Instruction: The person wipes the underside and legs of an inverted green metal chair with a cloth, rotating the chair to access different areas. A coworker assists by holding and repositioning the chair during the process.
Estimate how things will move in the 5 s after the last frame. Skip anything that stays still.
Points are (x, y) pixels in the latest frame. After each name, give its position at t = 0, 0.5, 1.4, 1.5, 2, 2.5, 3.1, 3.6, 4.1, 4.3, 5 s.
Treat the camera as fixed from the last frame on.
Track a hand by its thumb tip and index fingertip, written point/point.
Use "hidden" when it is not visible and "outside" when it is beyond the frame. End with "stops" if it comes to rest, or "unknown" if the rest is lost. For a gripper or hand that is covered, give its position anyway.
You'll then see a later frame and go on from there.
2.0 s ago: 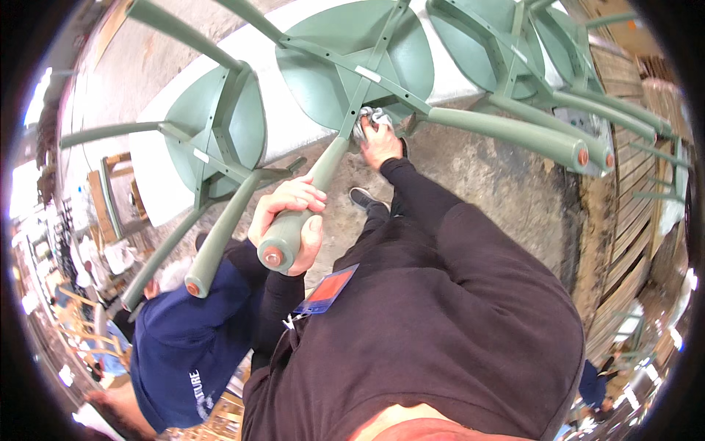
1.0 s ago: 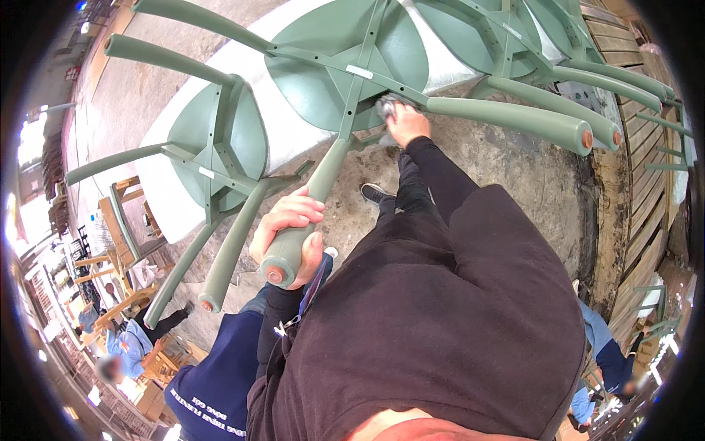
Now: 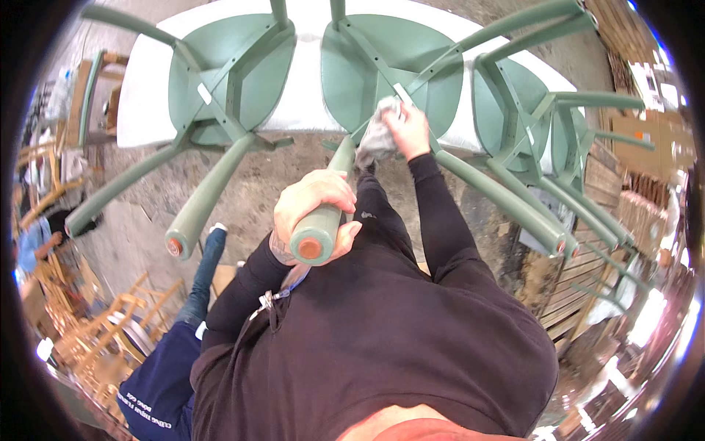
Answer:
grey cloth: (378, 130) (336, 145) (346, 22) (326, 12) (335, 49) (342, 105) (340, 121) (336, 122) (342, 92) (355, 81) (382, 14)
left hand: (352, 222)/(348, 207) (364, 237)/(353, 214) (370, 239)/(359, 209) (371, 240)/(360, 211) (366, 238)/(354, 210) (370, 236)/(356, 208) (368, 235)/(353, 208) (368, 235)/(354, 208) (365, 238)/(350, 208) (366, 238)/(349, 210) (350, 243)/(328, 216)
right hand: (376, 116)/(381, 109) (339, 146)/(342, 137) (341, 49)/(340, 46) (332, 38)/(331, 36) (335, 79)/(330, 65) (347, 104)/(335, 99) (350, 107)/(329, 101) (347, 106)/(337, 103) (353, 100)/(350, 90) (357, 66)/(355, 58) (353, 29)/(347, 26)

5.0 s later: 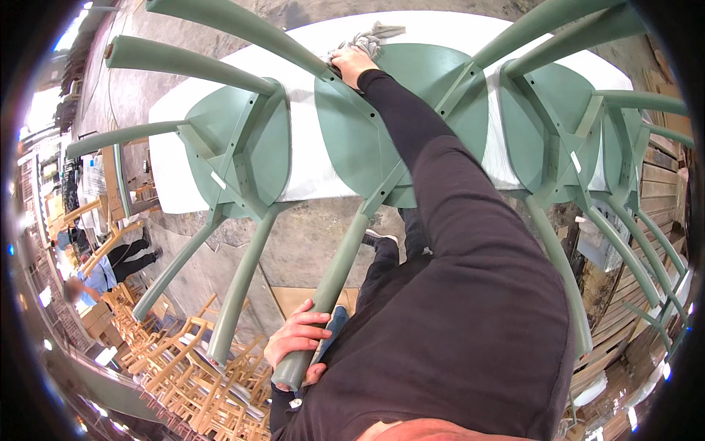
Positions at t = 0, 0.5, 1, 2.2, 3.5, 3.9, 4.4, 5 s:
grey cloth: (365, 44) (389, 80) (365, 88) (387, 80) (344, 84) (406, 72) (337, 68) (332, 65)
left hand: (331, 367)/(316, 342) (341, 356)/(326, 335) (341, 357)/(326, 340) (334, 366)/(320, 342) (332, 366)/(318, 343) (335, 364)/(322, 342) (331, 368)/(319, 344) (331, 369)/(319, 345)
right hand: (339, 73)/(333, 70) (390, 58)/(380, 53) (388, 95)/(357, 75) (391, 68)/(382, 63) (365, 103)/(356, 88) (406, 69)/(414, 59) (336, 65)/(326, 58) (337, 65)/(324, 61)

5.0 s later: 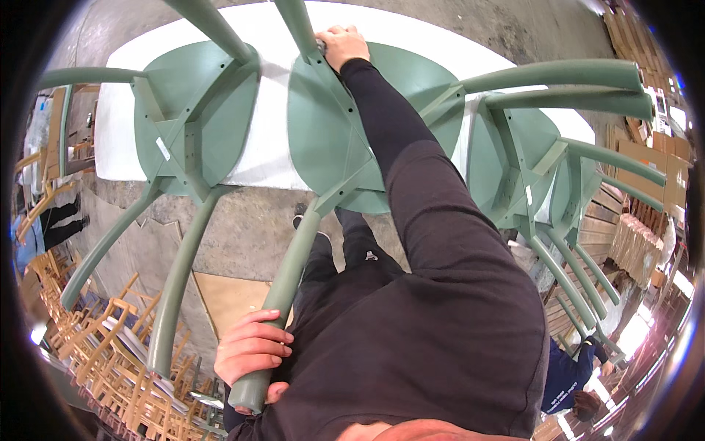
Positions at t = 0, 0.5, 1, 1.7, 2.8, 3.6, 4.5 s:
grey cloth: (322, 46) (379, 103) (315, 84) (308, 83) (315, 73) (348, 90) (478, 104)
left hand: (294, 387)/(277, 359) (301, 377)/(284, 356) (299, 378)/(287, 358) (307, 379)/(293, 356) (303, 370)/(288, 349) (295, 386)/(275, 355) (285, 379)/(266, 349)
right hand: (327, 47)/(315, 40) (403, 95)/(393, 87) (324, 102)/(317, 90) (307, 79)/(305, 72) (321, 79)/(323, 50) (355, 84)/(340, 75) (458, 102)/(471, 100)

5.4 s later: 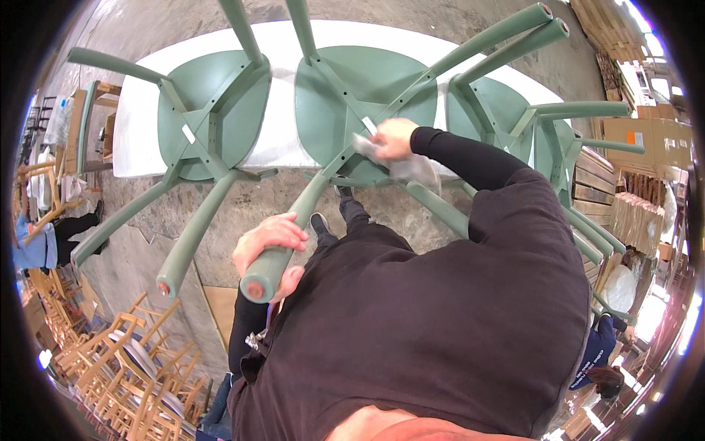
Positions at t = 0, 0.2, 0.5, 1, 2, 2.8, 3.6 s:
grey cloth: (401, 164) (349, 115) (359, 181) (364, 152) (311, 255) (437, 282) (325, 266)
left hand: (302, 267)/(294, 245) (304, 267)/(296, 247) (301, 259)/(295, 240) (292, 262)/(284, 242) (284, 240)/(284, 253) (325, 221)/(308, 238) (271, 282)/(290, 279)
right hand: (383, 156)/(381, 144) (348, 139)/(352, 119) (352, 190)/(363, 177) (339, 166)/(347, 164) (327, 252)/(325, 241) (423, 280)/(424, 278) (316, 265)/(318, 246)

